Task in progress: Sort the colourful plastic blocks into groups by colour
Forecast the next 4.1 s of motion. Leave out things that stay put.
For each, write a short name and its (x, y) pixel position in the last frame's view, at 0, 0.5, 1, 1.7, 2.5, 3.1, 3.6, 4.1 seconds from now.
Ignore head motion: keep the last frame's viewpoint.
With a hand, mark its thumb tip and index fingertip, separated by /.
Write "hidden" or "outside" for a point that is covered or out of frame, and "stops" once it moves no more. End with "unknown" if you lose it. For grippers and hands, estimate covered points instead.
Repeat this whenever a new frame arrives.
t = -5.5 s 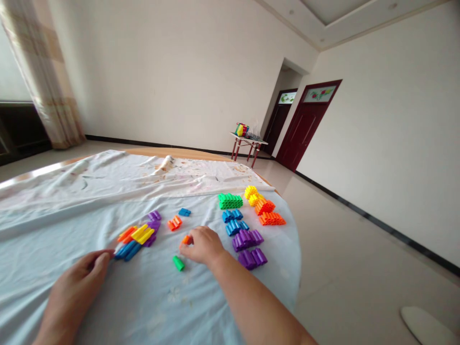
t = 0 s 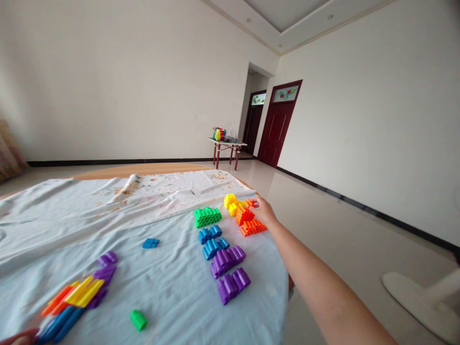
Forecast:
long blue block: (61, 323) (61, 323) (61, 323) (61, 323) (61, 323) (61, 323) (61, 323) (147, 307)
wide yellow block: (84, 292) (84, 292) (84, 292) (64, 308) (120, 321) (120, 321) (120, 321) hidden
narrow yellow block: (75, 285) (75, 285) (75, 285) (75, 285) (75, 285) (75, 285) (91, 296) (133, 290)
purple ridged block: (108, 259) (108, 259) (108, 259) (108, 259) (108, 259) (134, 254) (148, 259) (163, 265)
right hand: (251, 208)/(248, 201) (253, 212)/(248, 205) (229, 213)/(223, 209) (80, 303)/(77, 290) (117, 286)/(121, 277) (134, 260)/(132, 260) (109, 296)/(112, 280) (129, 332)/(130, 309)

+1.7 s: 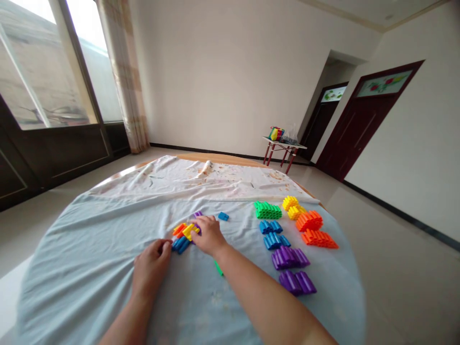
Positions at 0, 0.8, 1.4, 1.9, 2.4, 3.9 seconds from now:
long blue block: (180, 244) (180, 244) (180, 244) (180, 244) (232, 260) (234, 279)
wide yellow block: (190, 231) (235, 256) stops
narrow yellow block: (201, 223) (201, 223) (201, 223) (205, 230) (226, 238) (222, 236)
purple ridged block: (198, 215) (198, 215) (214, 216) (223, 224) (233, 232) (233, 232)
right hand: (191, 233)/(189, 224) (210, 232)/(211, 228) (214, 221)/(212, 220) (204, 237)/(204, 228) (217, 266)/(217, 252) (230, 276)/(227, 272)

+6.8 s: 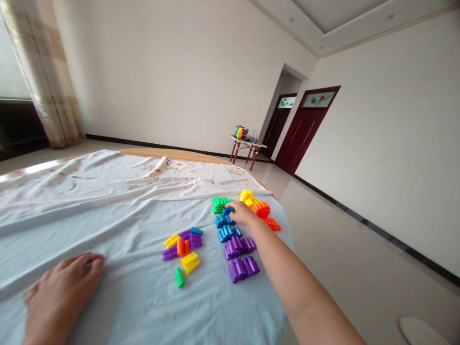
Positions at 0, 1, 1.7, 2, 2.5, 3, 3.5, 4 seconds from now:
small blue block: (196, 231) (196, 231) (196, 231) (196, 231) (196, 231) (197, 230) (175, 262) (156, 289)
right hand: (233, 214)/(225, 207) (229, 213)/(225, 211) (235, 218)/(232, 214) (235, 226)/(235, 219) (234, 226)/(234, 219) (199, 232)/(200, 228) (183, 262)/(175, 259) (150, 306)/(157, 284)

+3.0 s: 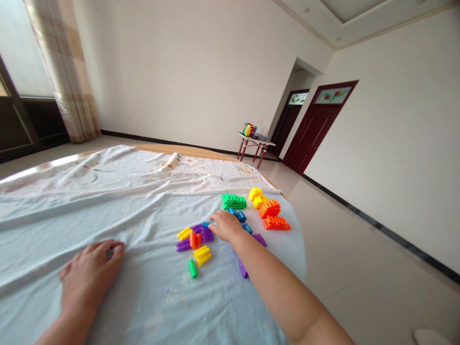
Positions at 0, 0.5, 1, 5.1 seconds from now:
small blue block: (207, 224) (187, 253) (170, 277) hidden
right hand: (210, 226)/(210, 222) (195, 253)/(189, 250) (167, 292)/(172, 272) (273, 195)/(265, 190)

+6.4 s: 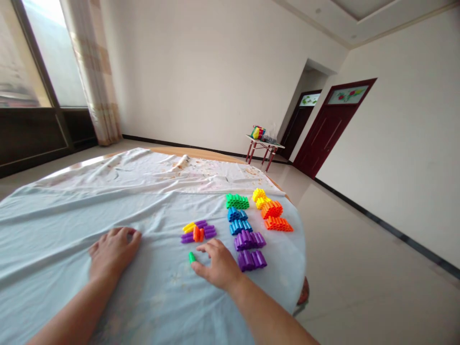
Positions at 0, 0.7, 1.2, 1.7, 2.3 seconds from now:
right hand: (193, 266)/(195, 251) (195, 261)/(189, 253) (195, 252)/(195, 236) (192, 250)/(193, 238) (204, 241)/(204, 239)

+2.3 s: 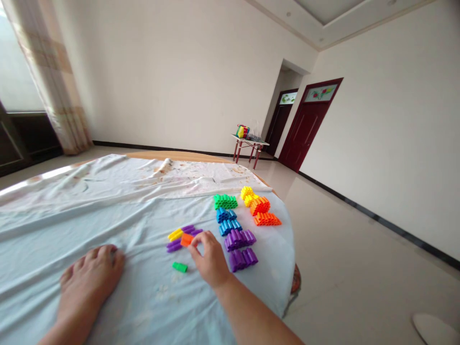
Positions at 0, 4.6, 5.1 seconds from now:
orange ridged block: (187, 240) (260, 198) (260, 197)
right hand: (191, 248)/(191, 245) (262, 204)/(255, 197) (262, 202)/(256, 197)

